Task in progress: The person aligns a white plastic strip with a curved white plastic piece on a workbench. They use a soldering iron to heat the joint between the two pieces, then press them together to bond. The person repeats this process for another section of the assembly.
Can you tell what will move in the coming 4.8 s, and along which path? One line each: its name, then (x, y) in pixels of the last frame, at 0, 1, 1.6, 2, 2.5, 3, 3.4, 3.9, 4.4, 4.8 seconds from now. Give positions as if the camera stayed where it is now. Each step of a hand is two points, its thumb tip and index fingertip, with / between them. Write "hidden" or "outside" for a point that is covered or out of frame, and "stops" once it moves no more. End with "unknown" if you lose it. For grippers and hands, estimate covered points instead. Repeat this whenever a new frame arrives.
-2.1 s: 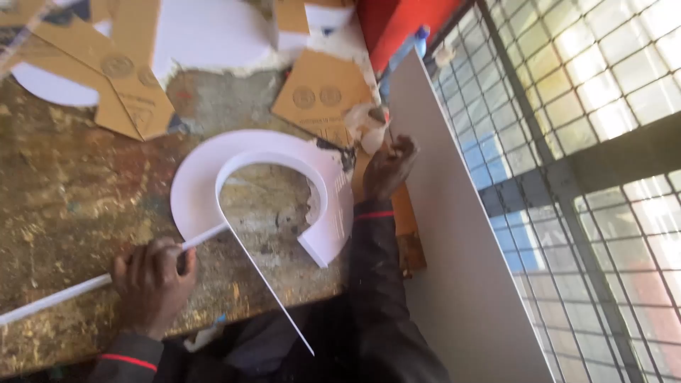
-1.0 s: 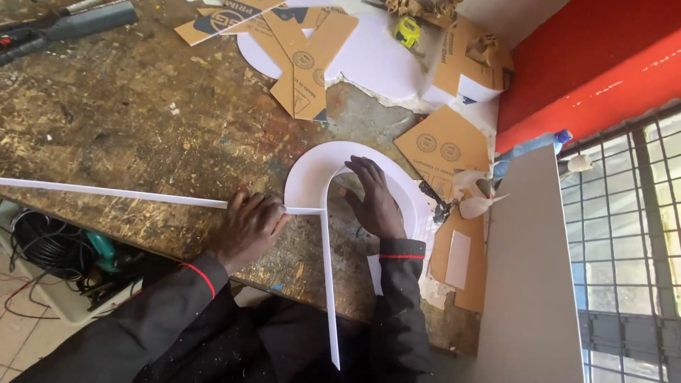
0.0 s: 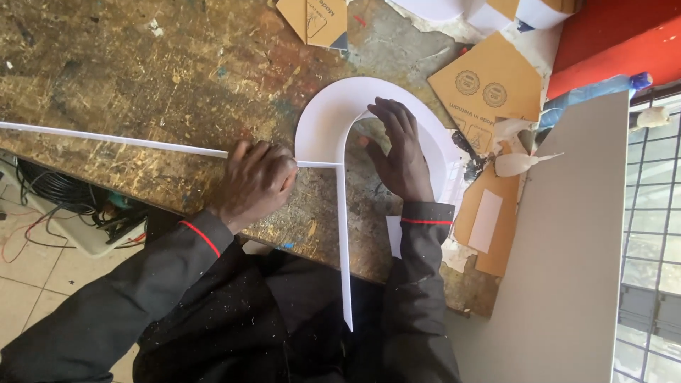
long white plastic strip: (165, 146) (153, 145) (181, 150) (170, 151) (145, 146) (124, 143) (164, 147) (160, 145) (158, 148) (180, 144)
left hand: (290, 165)/(285, 176) (300, 172)/(290, 176) (293, 170)/(292, 171) (285, 173)/(292, 172) (288, 171)/(292, 173) (289, 170)/(292, 173) (290, 172)/(290, 175) (291, 169)/(293, 171) (291, 170)/(289, 175) (293, 165)/(296, 168)

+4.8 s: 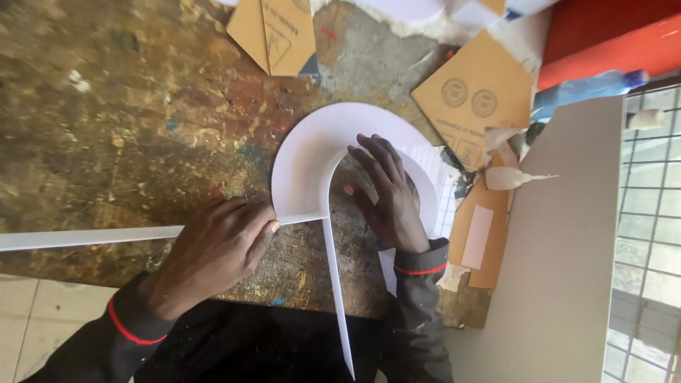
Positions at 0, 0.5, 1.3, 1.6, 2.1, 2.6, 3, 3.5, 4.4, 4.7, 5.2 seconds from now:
long white plastic strip: (133, 233) (136, 219) (129, 240) (135, 242) (153, 239) (136, 231) (114, 229) (85, 241) (117, 237) (137, 234) (140, 235)
left hand: (269, 227)/(274, 225) (271, 226)/(270, 219) (268, 227)/(276, 217) (272, 234)/(279, 223) (267, 222)/(272, 219) (275, 221)/(275, 210) (266, 221)/(273, 220) (269, 228)/(265, 249) (267, 230)/(269, 240) (264, 229)/(274, 233) (268, 227)/(275, 232)

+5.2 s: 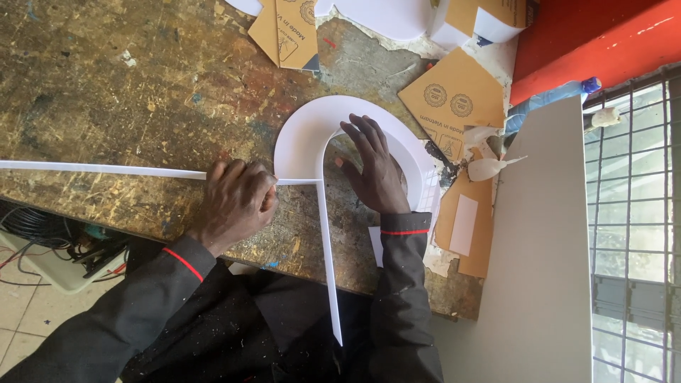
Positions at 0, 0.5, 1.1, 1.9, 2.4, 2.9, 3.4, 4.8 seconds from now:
long white plastic strip: (154, 171) (141, 171) (137, 172) (145, 172) (83, 175) (14, 184) outside (120, 175)
black corded flat iron: outside outside outside outside outside outside outside (318, 145)
left hand: (265, 186)/(270, 187) (268, 185)/(269, 188) (269, 185)/(267, 192) (270, 184)/(269, 187) (266, 197)/(266, 190) (30, 101)/(6, 99) outside (255, 176)/(262, 178)
right hand: (338, 160)/(342, 124) (339, 161)/(341, 124) (339, 160)/(342, 124) (340, 161)/(343, 124) (313, 190)/(306, 148) (169, 212)/(154, 178) (121, 193)/(122, 152) (296, 145)/(322, 105)

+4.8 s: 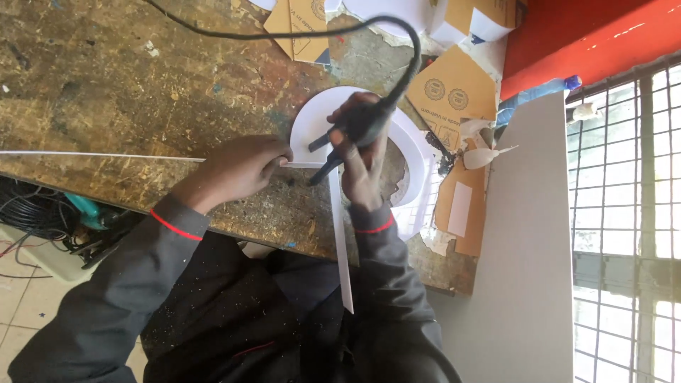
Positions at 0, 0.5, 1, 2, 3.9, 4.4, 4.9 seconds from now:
long white plastic strip: (160, 157) (164, 162) (170, 160) (176, 164) (174, 165) (180, 161) (179, 168)
black corded flat iron: (356, 128) (362, 143) (351, 163) (334, 154) hidden (336, 169) (323, 137)
left hand: (281, 160)/(286, 162) (275, 173)/(289, 164) (279, 169)/(289, 158) (276, 180)/(299, 143) (290, 182)/(307, 131) (306, 172)/(315, 128) (297, 177)/(323, 152)
right hand: (336, 128)/(356, 94) (336, 170)/(340, 139) (315, 181)/(339, 141) (314, 186)/(334, 134) unknown

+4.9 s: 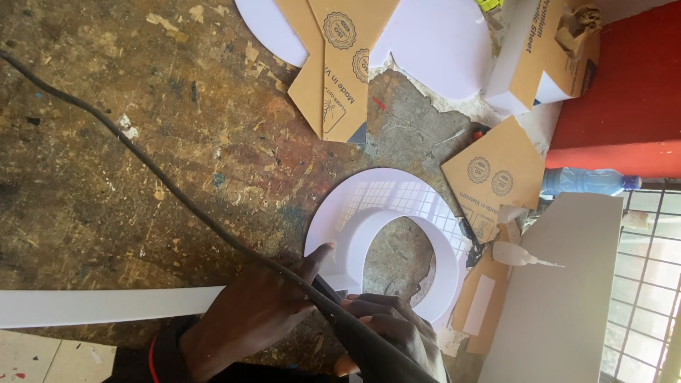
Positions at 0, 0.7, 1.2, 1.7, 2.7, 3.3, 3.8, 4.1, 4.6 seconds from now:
long white plastic strip: (160, 303) (161, 305) (153, 300) (133, 294) (138, 294) (161, 296) (165, 294) (168, 294) (172, 294)
black corded flat iron: (362, 335) (362, 340) (372, 346) (369, 355) (380, 349) (371, 343) (368, 348) stops
left hand: (309, 300)/(346, 278) (305, 299)/(334, 267) (314, 303)/(327, 267) (289, 279)/(305, 281) (283, 281)/(311, 263) (276, 284)/(318, 261) (283, 283)/(320, 255) (283, 286)/(320, 257) (289, 294)/(321, 262)
right hand: (328, 357)/(354, 325) (325, 360)/(356, 323) (332, 353)/(384, 334) (351, 367)/(347, 337) (333, 365)/(345, 321) (338, 369)/(361, 313) (328, 358)/(341, 317) (322, 354)/(343, 323) (326, 353)/(350, 318)

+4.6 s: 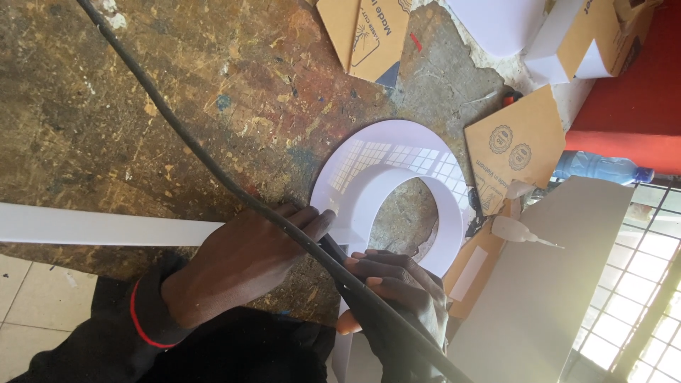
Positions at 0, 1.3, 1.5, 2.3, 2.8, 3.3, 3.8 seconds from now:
long white plastic strip: (165, 232) (142, 230) (145, 229) (121, 236) (116, 245) (131, 248) (116, 235)
black corded flat iron: (378, 312) (381, 319) (382, 316) (374, 292) (374, 312) (374, 306) (372, 317)
left hand: (291, 246)/(329, 217) (307, 245)/(329, 229) (305, 245)/(322, 235) (318, 251)/(324, 218) (320, 255)/(318, 218) (296, 253)/(320, 224) (287, 246)/(315, 220)
right hand: (334, 312)/(364, 280) (333, 323)/(368, 277) (336, 324)/(369, 275) (332, 304)/(341, 285) (333, 338)/(359, 295) (340, 333)/(362, 288) (337, 340)/(363, 303)

